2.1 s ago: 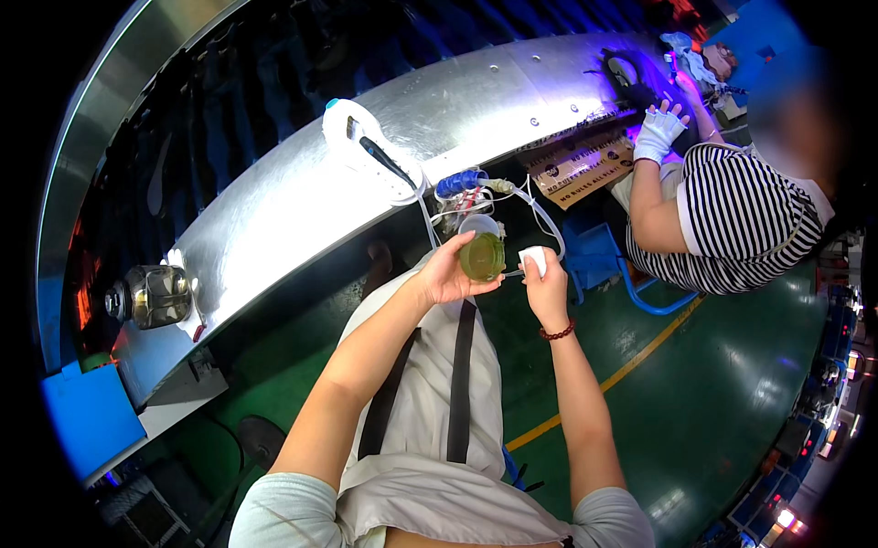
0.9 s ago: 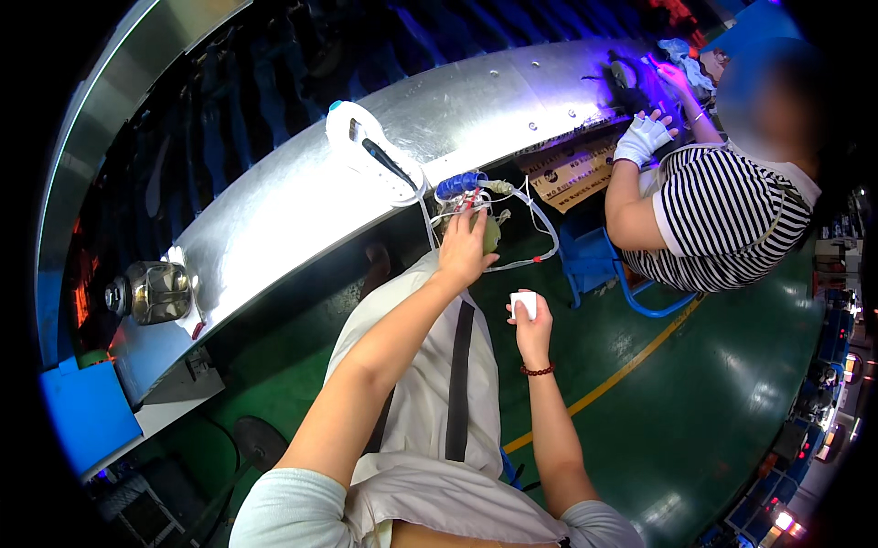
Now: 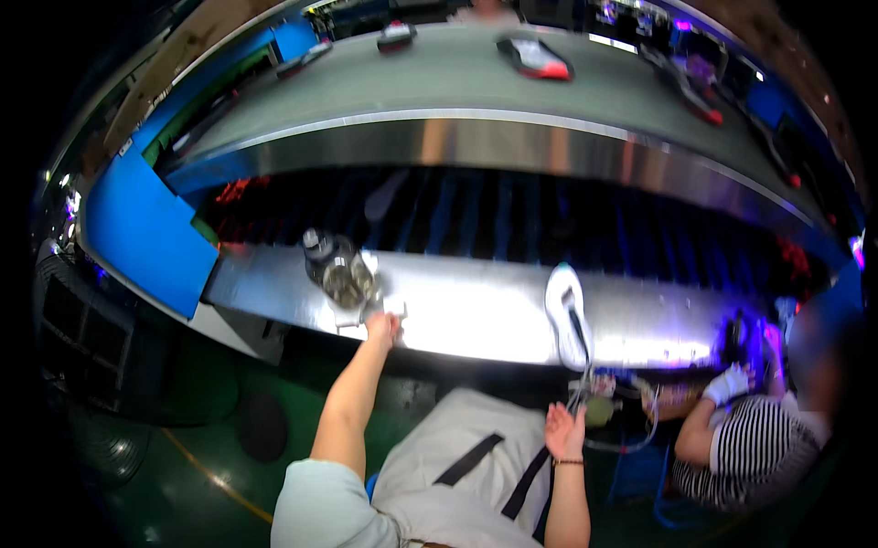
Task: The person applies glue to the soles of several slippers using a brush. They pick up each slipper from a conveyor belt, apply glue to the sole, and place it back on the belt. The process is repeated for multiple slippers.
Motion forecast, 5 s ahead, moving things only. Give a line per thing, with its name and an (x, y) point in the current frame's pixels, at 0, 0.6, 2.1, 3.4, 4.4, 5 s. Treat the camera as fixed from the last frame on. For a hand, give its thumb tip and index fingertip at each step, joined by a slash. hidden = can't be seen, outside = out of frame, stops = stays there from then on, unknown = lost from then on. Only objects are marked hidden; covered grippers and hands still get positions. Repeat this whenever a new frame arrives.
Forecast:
small white tissue: (394, 308) (385, 267) hidden hidden hidden hidden
black-handled glue brush with tube: (576, 329) (576, 329) (612, 310) (640, 268) (571, 206) (533, 343)
grey and black sole with red tip: (535, 58) (535, 58) (408, 293) (453, 259) (518, 290) (482, 271)
left hand: (388, 315)/(387, 312) (540, 97)/(534, 86) (372, 298)/(415, 274) (392, 225)/(480, 221) (458, 238)/(541, 250) (429, 233)/(488, 236)
right hand: (577, 407)/(557, 410) (616, 387)/(612, 369) (604, 307)/(607, 303) (649, 284)/(647, 260) (557, 205)/(556, 195) (508, 326)/(508, 313)

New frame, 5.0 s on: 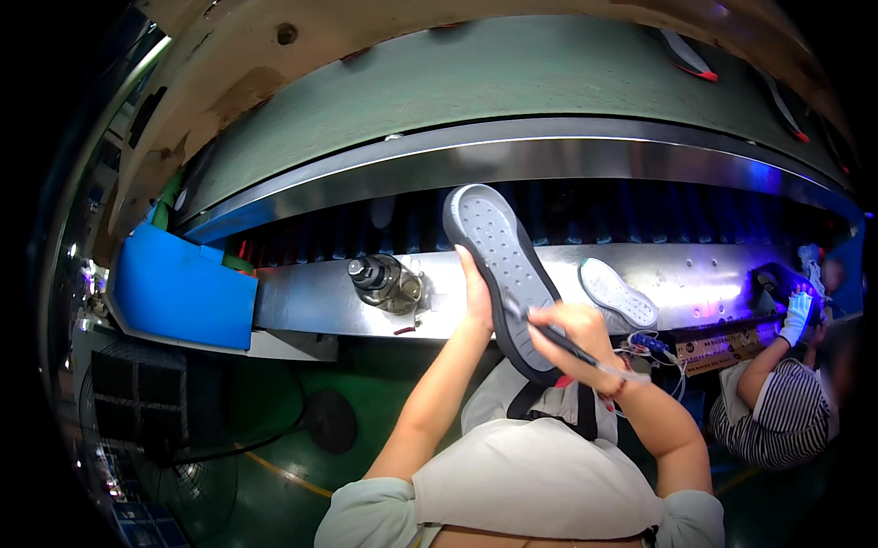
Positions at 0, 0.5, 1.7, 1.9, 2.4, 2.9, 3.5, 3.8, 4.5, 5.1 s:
black-handled glue brush with tube: (560, 340) (564, 269) (601, 317) (615, 355) (606, 375) (600, 341) (611, 321) (606, 333) (620, 356) (651, 341)
grey and black sole with red tip: (508, 282) (531, 303) (488, 262) (487, 262) (485, 261) (538, 217) (543, 202) (557, 195) (592, 282) (571, 297)
left hand: (452, 247)/(506, 235) (457, 253)/(526, 236) (400, 245)/(481, 195) (397, 247)/(480, 192) (396, 239)/(482, 190) (465, 288)/(531, 253) (474, 255)/(520, 229) (469, 247)/(514, 218) (540, 254)/(571, 260) (517, 267)/(541, 279)
right hand: (536, 331)/(536, 320) (546, 277)/(542, 263) (584, 326)/(579, 313) (597, 369)/(593, 351) (596, 391)/(591, 376) (594, 347)/(593, 332) (602, 333)/(605, 315) (595, 349)/(593, 331) (611, 373)/(602, 358) (640, 351)/(629, 341)

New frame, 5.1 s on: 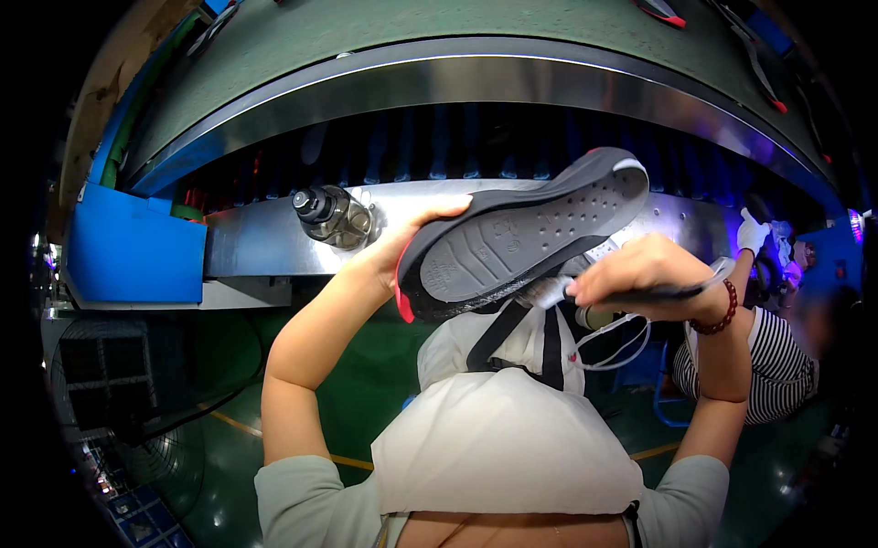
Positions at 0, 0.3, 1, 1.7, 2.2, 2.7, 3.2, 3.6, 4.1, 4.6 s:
black-handled glue brush with tube: (612, 292) (625, 249) (549, 185) (555, 171) (546, 253) (573, 248) (590, 253) (567, 254) (600, 268) (606, 311)
grey and black sole with red tip: (524, 236) (513, 218) (489, 205) (485, 198) (442, 162) (419, 143) (425, 124) (508, 109) (551, 181) (523, 217)
left hand: (464, 198)/(492, 214) (431, 196)/(468, 204) (432, 169)/(505, 166) (413, 168)/(491, 158) (357, 166)/(464, 121) (324, 156)/(421, 94) (318, 137)/(429, 78) (412, 181)/(467, 162) (467, 177)/(510, 175) (469, 191)/(493, 197)
right hand: (599, 301)/(588, 289) (607, 266)/(599, 250) (539, 184)/(534, 171) (538, 176)/(533, 161) (526, 274)/(517, 252) (557, 269)/(552, 245) (579, 270)/(573, 248) (559, 270)/(550, 248) (587, 298)/(577, 281) (601, 324)/(589, 318)

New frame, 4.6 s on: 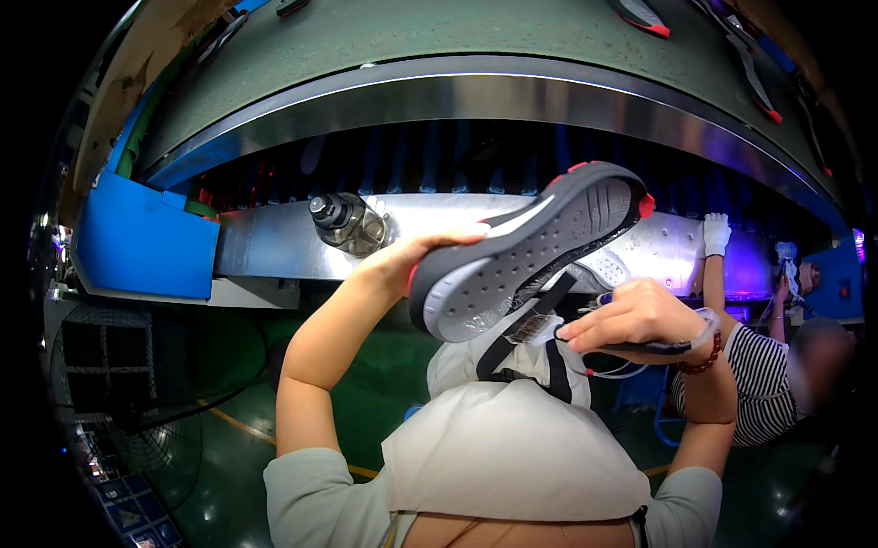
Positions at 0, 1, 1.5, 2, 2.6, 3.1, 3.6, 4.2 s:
black-handled glue brush with tube: (601, 340) (639, 275) (655, 267) (603, 245) (550, 297) (650, 248) (626, 293) (642, 324)
grey and black sole with red tip: (531, 251) (511, 243) (506, 242) (529, 235) (502, 237) (397, 175) (255, 62) (255, 62)
left hand: (483, 225)/(504, 228) (398, 243)/(428, 231) (395, 245)/(422, 235) (448, 235)/(481, 238) (442, 238)/(476, 240) (308, 248)/(357, 218) (269, 47)/(306, 32) (611, 19)/(610, 1)
right hand: (595, 351)/(585, 346) (623, 298)/(621, 285) (642, 281)/(641, 265) (595, 243)/(587, 231) (540, 304)/(530, 289) (669, 259)/(661, 245) (640, 299)/(634, 287) (640, 326)/(643, 310)

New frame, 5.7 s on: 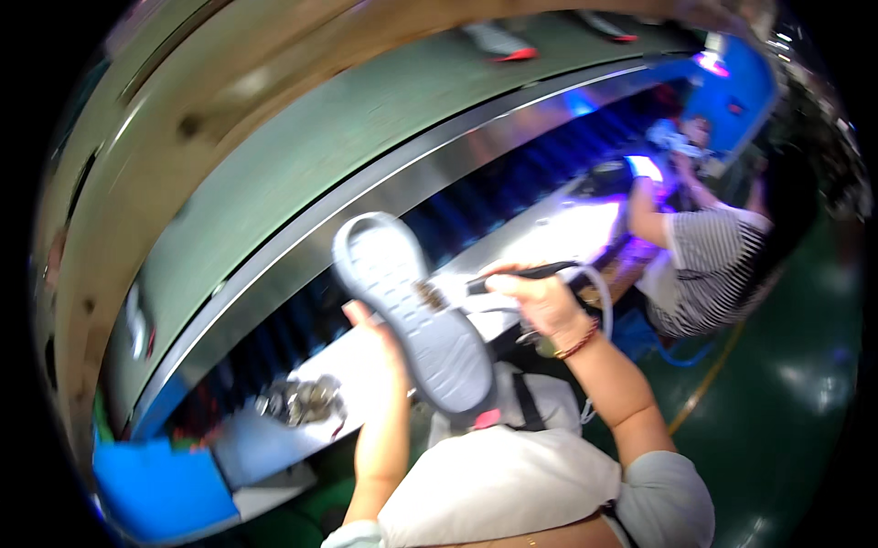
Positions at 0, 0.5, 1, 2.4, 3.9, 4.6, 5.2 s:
black-handled glue brush with tube: (497, 281) (430, 258) (460, 351) (488, 335) (455, 379) (489, 377) (528, 354)
grey and black sole with red tip: (416, 318) (426, 340) (377, 345) (332, 325) (322, 302) (378, 343) (399, 367)
left hand: (346, 307)/(383, 278) (365, 329)/(417, 290) (326, 339)/(369, 297) (254, 339)/(301, 258) (296, 335)/(322, 296) (349, 304)/(387, 286) (364, 338)/(399, 327)
right hand: (496, 284)/(482, 274) (418, 267)/(412, 258) (452, 364)/(443, 356) (481, 359)/(468, 345) (458, 394)/(441, 385) (490, 401)/(470, 399) (525, 369)/(508, 372)

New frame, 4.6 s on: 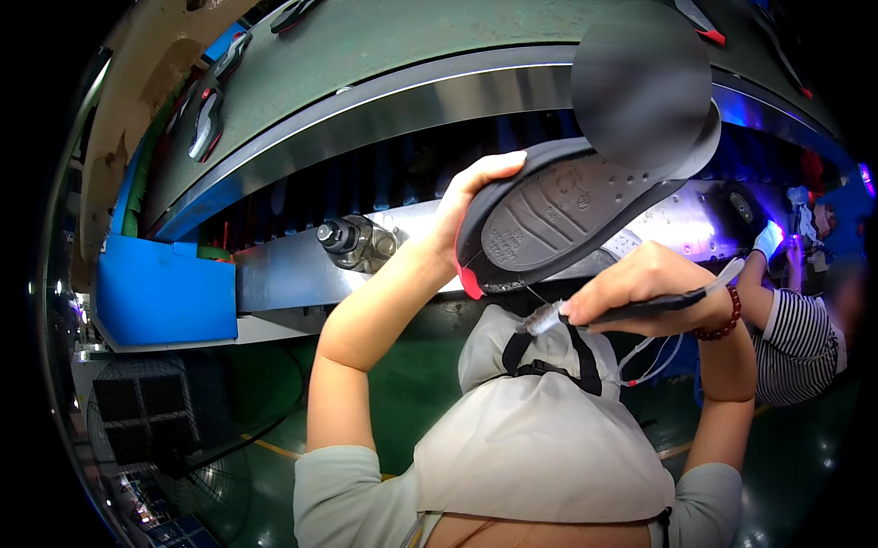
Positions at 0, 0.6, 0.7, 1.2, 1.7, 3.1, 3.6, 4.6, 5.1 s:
black-handled glue brush with tube: (612, 308) (646, 307) (646, 267) (619, 237) (577, 246) (616, 263) (625, 251) (612, 248) (597, 264)
grey and black sole with red tip: (576, 205) (561, 246) (557, 238) (538, 209) (546, 216) (509, 181) (492, 166) (514, 137) (502, 122)
left hand: (512, 158)/(556, 163) (502, 203)/(536, 212) (492, 204)/(529, 211) (470, 179)/(541, 170) (481, 179)/(543, 172) (416, 162)/(488, 130) (398, 156)/(463, 114) (438, 192)/(531, 152) (440, 178)/(518, 139)
right hand: (597, 332)/(584, 320) (633, 319)/(620, 313) (632, 281)/(623, 266) (608, 244)/(607, 227) (564, 240)/(564, 229) (605, 277)/(597, 258) (625, 259)/(619, 243) (606, 258)/(605, 233) (583, 278)/(578, 255)

